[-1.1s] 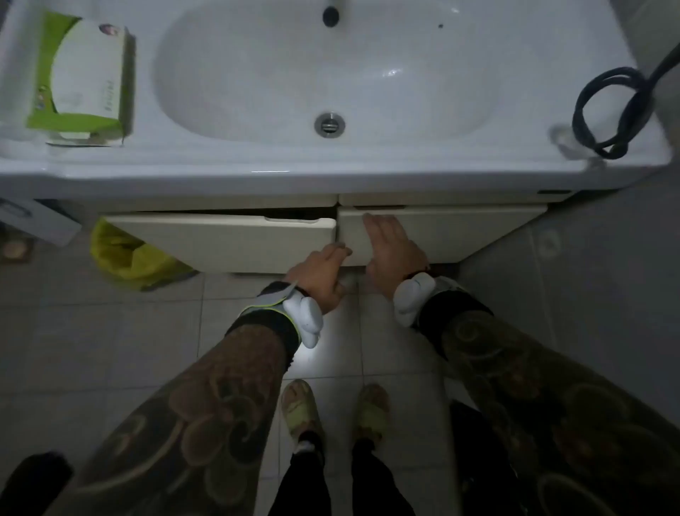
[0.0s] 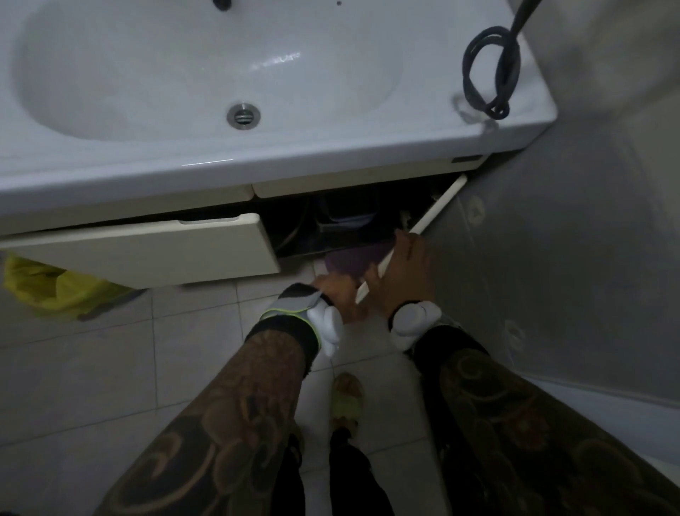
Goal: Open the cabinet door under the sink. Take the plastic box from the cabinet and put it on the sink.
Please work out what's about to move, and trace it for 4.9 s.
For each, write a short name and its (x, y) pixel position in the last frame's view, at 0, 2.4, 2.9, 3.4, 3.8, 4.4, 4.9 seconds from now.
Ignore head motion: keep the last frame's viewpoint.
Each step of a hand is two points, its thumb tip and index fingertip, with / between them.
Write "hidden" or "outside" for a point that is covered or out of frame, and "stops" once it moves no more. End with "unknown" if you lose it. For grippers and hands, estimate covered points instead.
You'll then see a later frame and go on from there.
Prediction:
cream cabinet door: (414, 234) (465, 257) stops
clear plastic box: (346, 213) (343, 209) (353, 239) (360, 296) (371, 341) (390, 341) outside
clear lid with purple rim: (346, 204) (345, 196) (352, 227) (358, 280) (366, 312) (375, 272) outside
right hand: (372, 268)/(395, 234) (360, 215)/(362, 217) (376, 250)/(378, 251) (386, 310)/(385, 312) (406, 350)/(410, 355) (448, 353)/(439, 328) (445, 88)/(436, 97)

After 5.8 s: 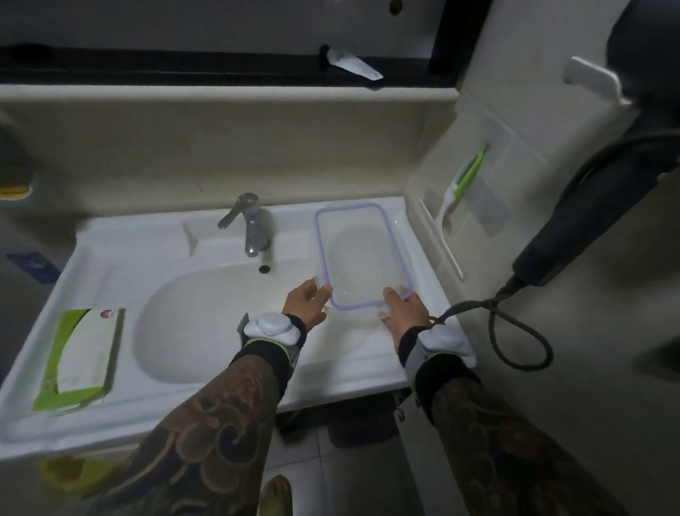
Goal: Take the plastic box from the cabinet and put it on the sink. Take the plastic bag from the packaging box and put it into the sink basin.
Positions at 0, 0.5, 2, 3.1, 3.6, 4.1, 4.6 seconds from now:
clear plastic box: (360, 261) (384, 261) (380, 266) stops
clear lid with purple rim: (360, 255) (388, 259) (301, 284) (261, 339) stops
green and white packaging box: (80, 357) (80, 357) (80, 357) (80, 357) (80, 357) (87, 346) (82, 278)
left hand: (332, 286)/(331, 291) (359, 281)/(349, 277) (270, 311)/(265, 315) (219, 344)/(205, 344) (132, 327)/(131, 313) (121, 358)/(57, 332) (58, 249)/(93, 271)
right hand: (384, 289)/(393, 286) (409, 285)/(419, 284) (347, 286)/(348, 310) (284, 342)/(304, 338) (257, 347)/(272, 335) (172, 324)/(195, 318) (109, 274)/(113, 263)

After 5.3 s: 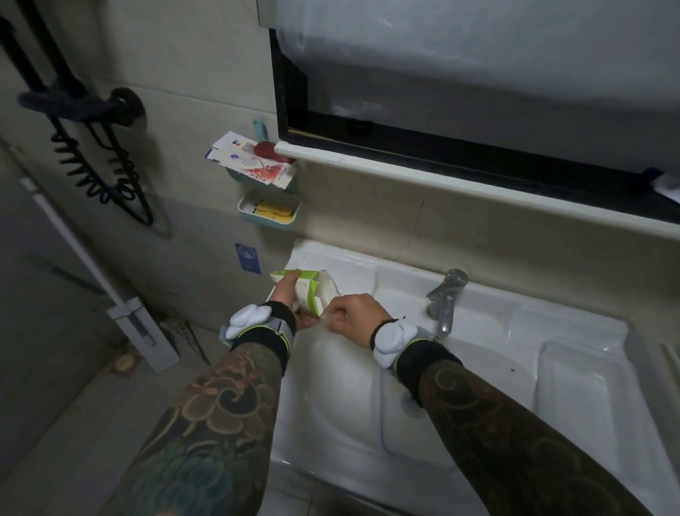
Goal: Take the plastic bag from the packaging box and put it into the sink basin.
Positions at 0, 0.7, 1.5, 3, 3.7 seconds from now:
green and white packaging box: (306, 291) (292, 309) (287, 355) (273, 364) (273, 364)
thin clear plastic bag: (325, 313) (337, 303) (359, 309) (588, 355) (619, 389)
left hand: (306, 270)/(312, 283) (300, 286)/(304, 303) (313, 375)/(276, 343) (573, 361)/(577, 352) (604, 397)/(597, 390)
right hand: (330, 322)/(326, 315) (364, 290)/(367, 290) (387, 288)/(386, 288) (626, 361)/(622, 354) (628, 408)/(642, 401)

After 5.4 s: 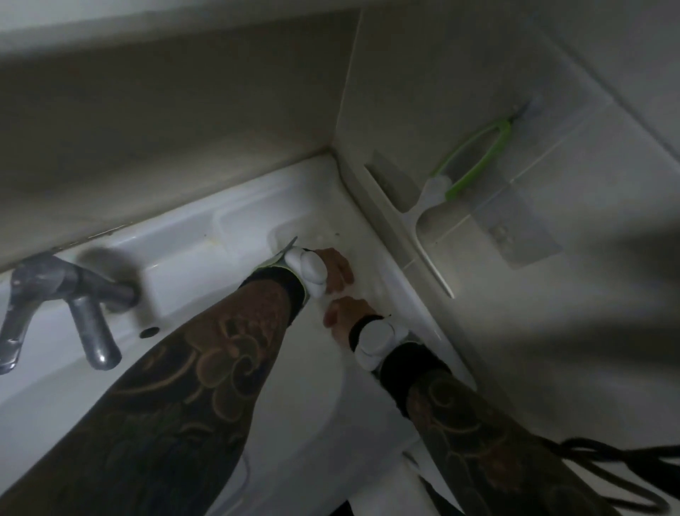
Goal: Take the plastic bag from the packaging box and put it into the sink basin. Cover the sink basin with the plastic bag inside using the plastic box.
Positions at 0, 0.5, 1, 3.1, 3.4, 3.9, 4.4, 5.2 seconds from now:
thin clear plastic bag: (340, 289) (336, 276) (337, 273) (334, 273) stops
left hand: (338, 286)/(346, 281) (332, 267)/(339, 266) (327, 252)/(336, 249) (309, 284)/(300, 284) (282, 261)/(290, 258) (120, 388)/(135, 366) outside outside
right hand: (334, 319)/(332, 314) (309, 306)/(303, 299) (339, 294)/(334, 293) (338, 295)/(325, 300) (334, 295)/(317, 294) (266, 303)/(262, 312) (127, 445)/(107, 471) outside

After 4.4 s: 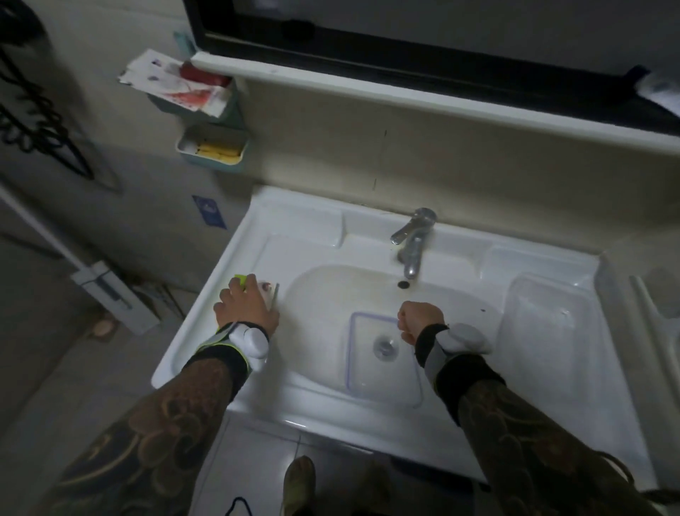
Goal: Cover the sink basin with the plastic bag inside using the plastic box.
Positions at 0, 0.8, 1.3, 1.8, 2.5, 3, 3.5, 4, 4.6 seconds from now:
green and white packaging box: (250, 309) (278, 289) (263, 235) (282, 241) (278, 250) (271, 260) (253, 302) stops
thin clear plastic bag: hidden hidden hidden hidden hidden (279, 300) (308, 293) (332, 293) (420, 300)
left hand: (274, 312)/(252, 281) (291, 276)/(255, 279) (272, 212)/(282, 234) (281, 221)/(276, 248) (279, 235)/(273, 263) (278, 244)/(242, 243) (262, 325)/(233, 285) (269, 302)/(255, 270) (401, 281)/(402, 283)
right hand: (405, 316)/(403, 315) (343, 304)/(346, 301) (290, 255)/(276, 244) (256, 249)/(259, 240) (270, 272)/(273, 264) (289, 290)/(279, 287) (325, 287)/(316, 284) (348, 280)/(340, 276) (458, 278)/(448, 272)

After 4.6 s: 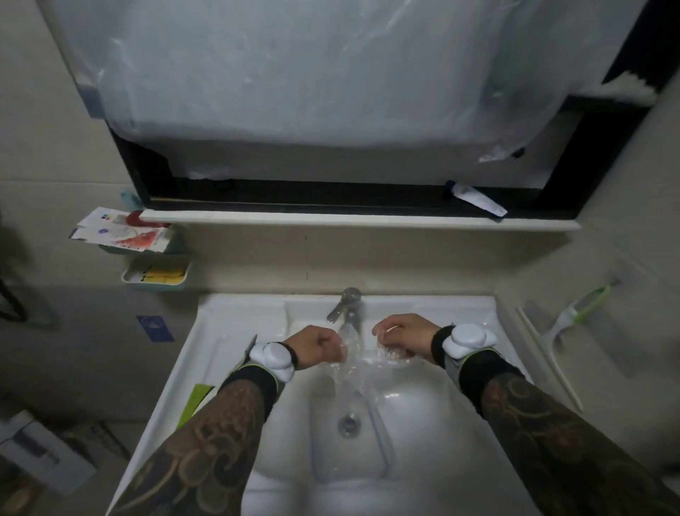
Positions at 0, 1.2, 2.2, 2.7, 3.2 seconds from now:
thin clear plastic bag: (359, 367) (487, 339) (473, 362) (486, 372) (479, 377)
left hand: (342, 354)/(342, 356) (472, 301)/(456, 299) (477, 330)/(469, 326) (498, 360)/(488, 364) (491, 350)/(488, 349)
right hand: (383, 341)/(376, 338) (512, 337)/(511, 328) (480, 393)/(494, 386) (491, 378)/(499, 382) (462, 404)/(463, 400)

